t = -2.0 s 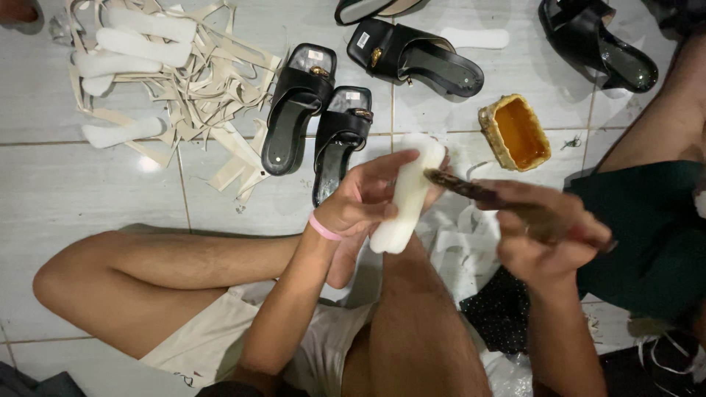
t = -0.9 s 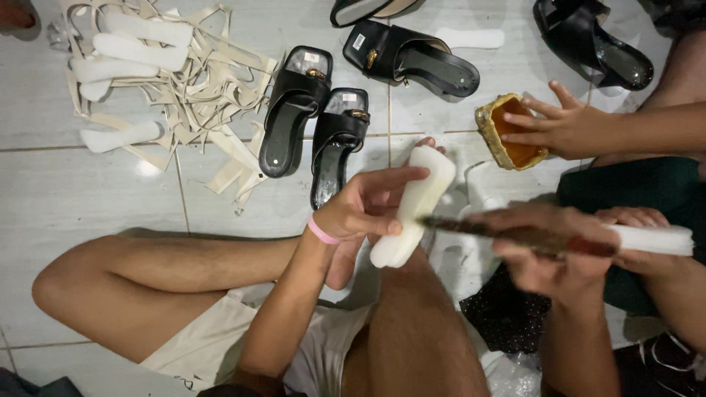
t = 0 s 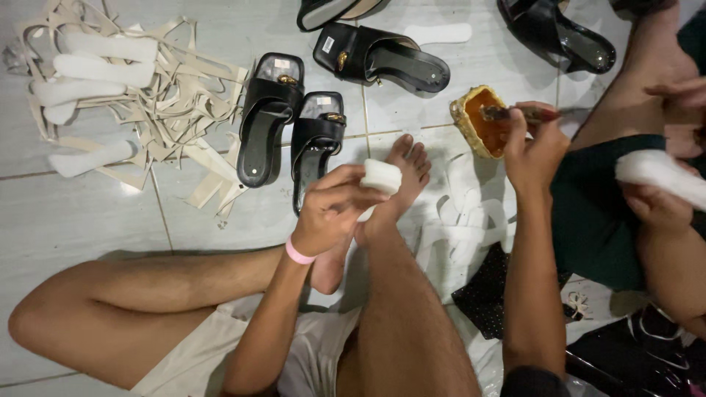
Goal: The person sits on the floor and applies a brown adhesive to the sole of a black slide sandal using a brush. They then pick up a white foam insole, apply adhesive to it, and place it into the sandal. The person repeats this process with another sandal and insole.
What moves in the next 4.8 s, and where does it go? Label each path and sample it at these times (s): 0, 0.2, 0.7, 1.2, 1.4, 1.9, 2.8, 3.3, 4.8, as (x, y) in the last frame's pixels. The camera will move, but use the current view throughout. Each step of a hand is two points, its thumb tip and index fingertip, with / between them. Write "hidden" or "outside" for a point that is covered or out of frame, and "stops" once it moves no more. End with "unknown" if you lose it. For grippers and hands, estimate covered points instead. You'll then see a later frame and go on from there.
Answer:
stack of white foam insoles: (379, 180) (379, 180) (380, 181) (383, 182) (385, 181) (384, 187) (373, 188) (359, 218) (355, 259)
glue brush with red-tipped handle: (521, 114) (511, 111) (544, 113) (557, 123) (604, 161) (483, 193) (485, 212) (491, 222) (500, 215)
left hand: (363, 206)/(379, 195) (356, 208)/(380, 193) (360, 203)/(383, 190) (362, 195)/(392, 194) (368, 205)/(391, 194) (379, 206)/(385, 200) (369, 208)/(381, 197) (354, 218)/(360, 203) (361, 267)/(376, 257)
right hand: (515, 111)/(517, 108) (506, 109)/(509, 109) (541, 107)/(543, 106) (552, 120)/(557, 114) (595, 156)/(595, 149) (485, 184)/(479, 179) (473, 215)/(487, 199) (473, 230)/(475, 208) (500, 226)/(474, 218)

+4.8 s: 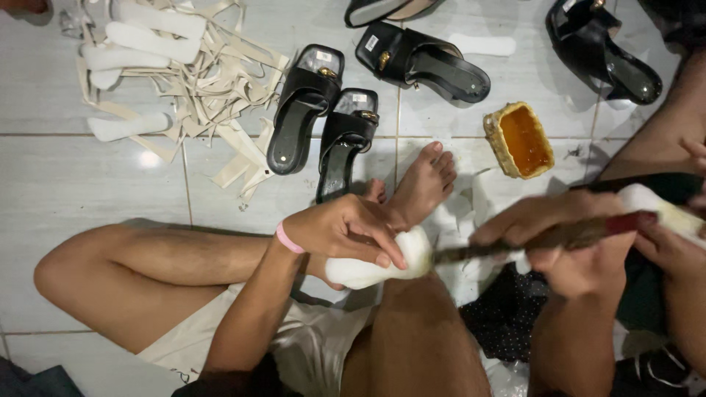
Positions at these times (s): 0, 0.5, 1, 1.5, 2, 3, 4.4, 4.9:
stack of white foam insoles: (381, 262) (382, 251) (379, 255) (381, 264) (383, 267) (382, 242) (391, 236) (413, 204)
glue brush with red-tipped handle: (546, 239) (518, 260) (523, 257) (535, 259) (551, 255) (539, 259) (541, 230) (474, 195)
left hand: (385, 271)/(402, 263) (389, 253)/(407, 246) (391, 260)/(409, 253) (384, 269)/(400, 262) (394, 276)/(409, 270) (391, 244)/(407, 238) (398, 234)/(406, 224) (394, 216)/(398, 194)
right hand: (546, 250)/(516, 238) (504, 264)/(500, 242) (500, 259)/(491, 239) (577, 256)/(532, 249) (557, 264)/(531, 257) (519, 247)/(535, 230) (527, 235)/(536, 216) (427, 228)/(462, 158)

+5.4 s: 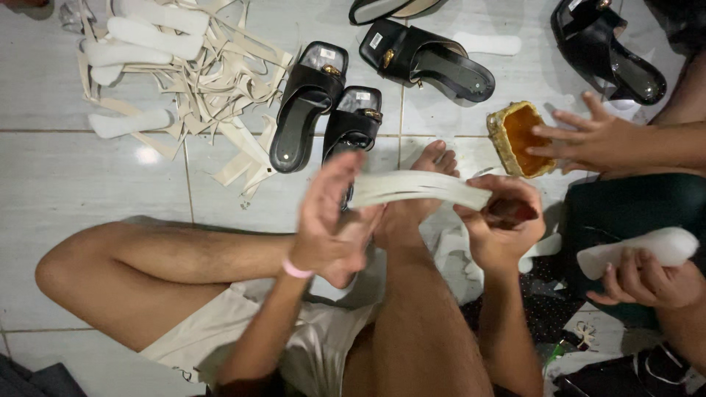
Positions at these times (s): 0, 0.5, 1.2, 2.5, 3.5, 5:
stack of white foam insoles: (419, 186) (415, 195) (407, 191) (393, 186) (400, 198) (401, 207)
glue brush with red-tipped handle: (507, 210) (493, 227) (485, 218) (582, 150) (597, 151) (472, 264)
left hand: (370, 240)/(350, 148) (396, 203)/(395, 175) (395, 201)/(394, 167) (395, 218)/(391, 169) (391, 218)/(394, 164) (387, 226)/(402, 171)
right hand: (458, 203)/(497, 186) (453, 219)/(487, 200) (448, 239)/(483, 194) (583, 151)/(590, 142) (598, 150)/(605, 139) (465, 267)/(469, 249)

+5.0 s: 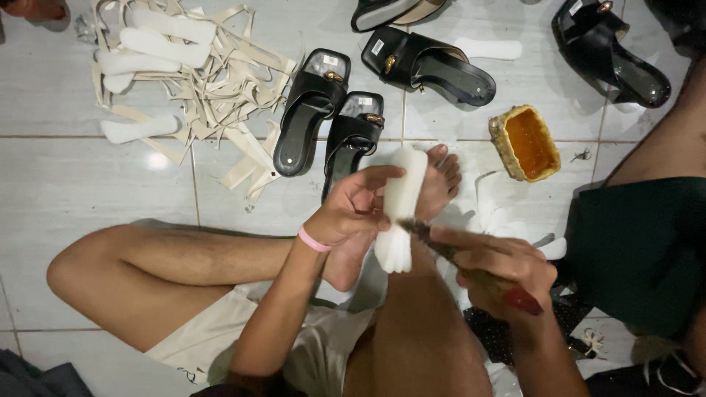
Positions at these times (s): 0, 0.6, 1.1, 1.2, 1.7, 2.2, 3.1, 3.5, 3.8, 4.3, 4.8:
stack of white foam insoles: (400, 210) (410, 225) (409, 210) (408, 210) (401, 210) (401, 210) (409, 206) (415, 204) (410, 207) (407, 215) (411, 215)
glue brush with red-tipped handle: (471, 266) (524, 219) (517, 266) (569, 222) (556, 133) (546, 132) (574, 184) (602, 237) (506, 247) (515, 226) (530, 267)
left hand: (387, 228)/(402, 173) (398, 243)/(421, 188) (396, 230)/(414, 177) (395, 228)/(412, 175) (390, 236)/(402, 177) (390, 238)/(401, 179) (395, 227)/(408, 175) (398, 227)/(415, 169) (391, 232)/(412, 172) (391, 238)/(415, 177) (397, 236)/(422, 172)
right hand: (464, 269)/(468, 250) (518, 224)/(511, 184) (517, 254)/(523, 220) (570, 214)/(586, 187) (553, 132)/(577, 120) (544, 130)/(558, 121) (574, 185)/(581, 176) (626, 243)/(611, 225) (503, 254)/(502, 229) (519, 240)/(511, 225) (516, 274)/(510, 257)

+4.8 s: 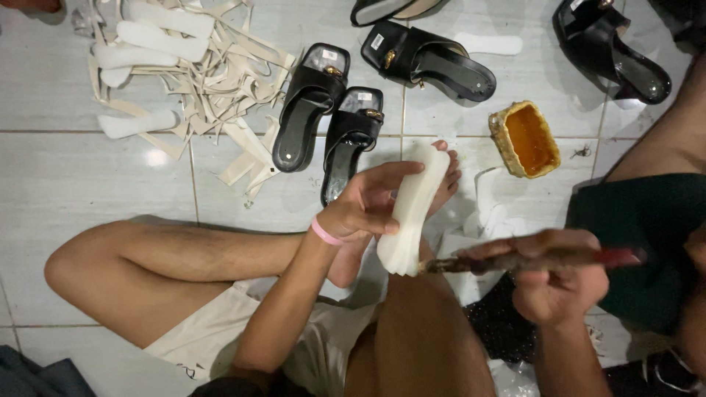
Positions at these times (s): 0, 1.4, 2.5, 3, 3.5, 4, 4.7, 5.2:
stack of white foam insoles: (411, 210) (414, 188) (416, 190) (413, 183) (417, 198) (411, 201) (415, 211) (401, 185)
glue brush with red-tipped handle: (532, 261) (553, 227) (528, 298) (523, 239) (525, 191) (534, 203) (514, 229) (455, 331)
left hand: (397, 231)/(423, 166) (400, 220)/(419, 143) (408, 219)/(419, 141) (409, 210)/(410, 135) (403, 233)/(430, 153) (395, 235)/(430, 156) (389, 239)/(433, 161) (396, 213)/(407, 141)
right hand: (517, 269)/(511, 252) (556, 239)/(555, 214) (522, 298)/(519, 276) (533, 250)/(515, 225) (541, 198)/(516, 177) (532, 202)/(527, 179) (524, 231)/(518, 213) (446, 334)/(462, 325)

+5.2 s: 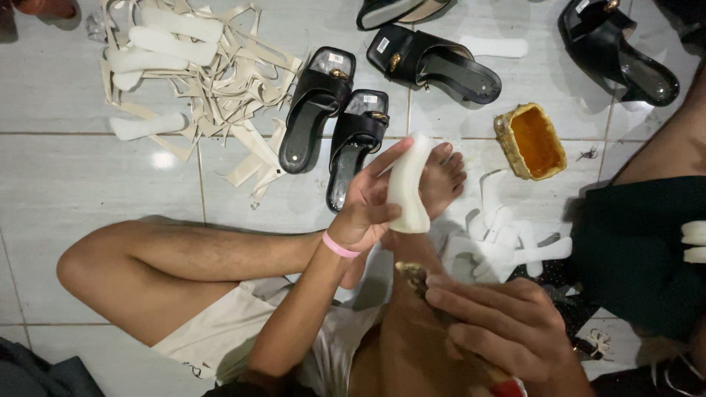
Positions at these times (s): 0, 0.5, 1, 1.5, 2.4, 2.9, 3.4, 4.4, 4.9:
stack of white foam insoles: (407, 185) (409, 195) (412, 221) (410, 221) (393, 188) (393, 196) (396, 225) (402, 245) (406, 194)
glue brush with red-tipped handle: (461, 331) (504, 235) (527, 185) (562, 175) (597, 144) (619, 156) (533, 238) (568, 232) (543, 217)
left hand: (402, 213)/(413, 142) (397, 233)/(416, 155) (388, 258)/(422, 179) (390, 254)/(421, 182) (388, 199)/(394, 162) (385, 204)/(393, 166) (384, 230)/(403, 186) (391, 254)/(414, 234) (395, 221)/(403, 210)
right hand: (452, 334)/(468, 325) (496, 243)/(493, 217) (515, 190)/(528, 168) (560, 177)/(573, 167) (597, 142)/(606, 136) (623, 157)/(641, 150) (525, 239)/(537, 212) (604, 235)/(563, 219) (545, 224)/(568, 201)

